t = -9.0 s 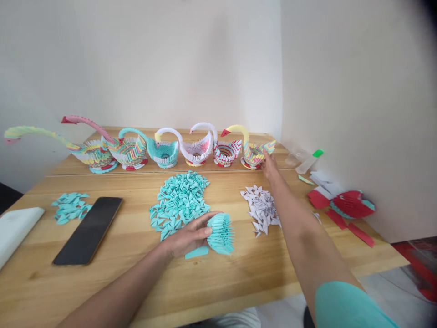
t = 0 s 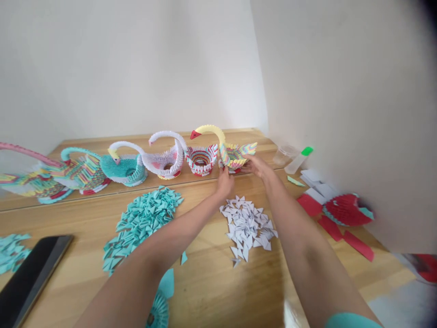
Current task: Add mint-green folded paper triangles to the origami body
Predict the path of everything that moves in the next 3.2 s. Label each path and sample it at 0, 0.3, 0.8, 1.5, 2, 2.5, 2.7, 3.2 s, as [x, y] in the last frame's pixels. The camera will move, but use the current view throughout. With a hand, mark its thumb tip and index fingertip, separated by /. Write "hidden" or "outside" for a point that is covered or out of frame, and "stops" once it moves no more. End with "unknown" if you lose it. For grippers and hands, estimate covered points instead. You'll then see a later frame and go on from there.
right hand: [241, 156]/[237, 157] [239, 154]/[236, 155] [251, 158]/[247, 159] [237, 167]/[238, 166] [237, 167]/[238, 165] [235, 167]/[238, 166] [237, 166]/[240, 166] [247, 146]/[244, 147]

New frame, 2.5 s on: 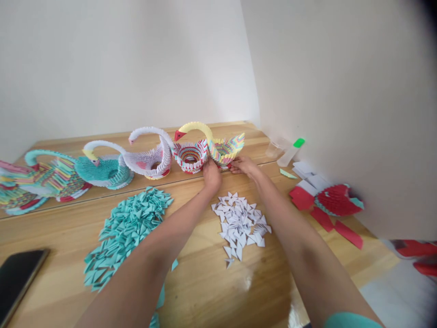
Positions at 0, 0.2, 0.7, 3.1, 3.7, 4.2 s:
multicolored origami swan with yellow neck and red beak: [225, 151] [224, 151] [225, 151] [216, 156] stops
right hand: [227, 163]/[229, 162] [229, 162]/[231, 162] [238, 141]/[235, 141] [155, 235]/[162, 210] [162, 223]/[170, 203] [160, 226]/[166, 206]

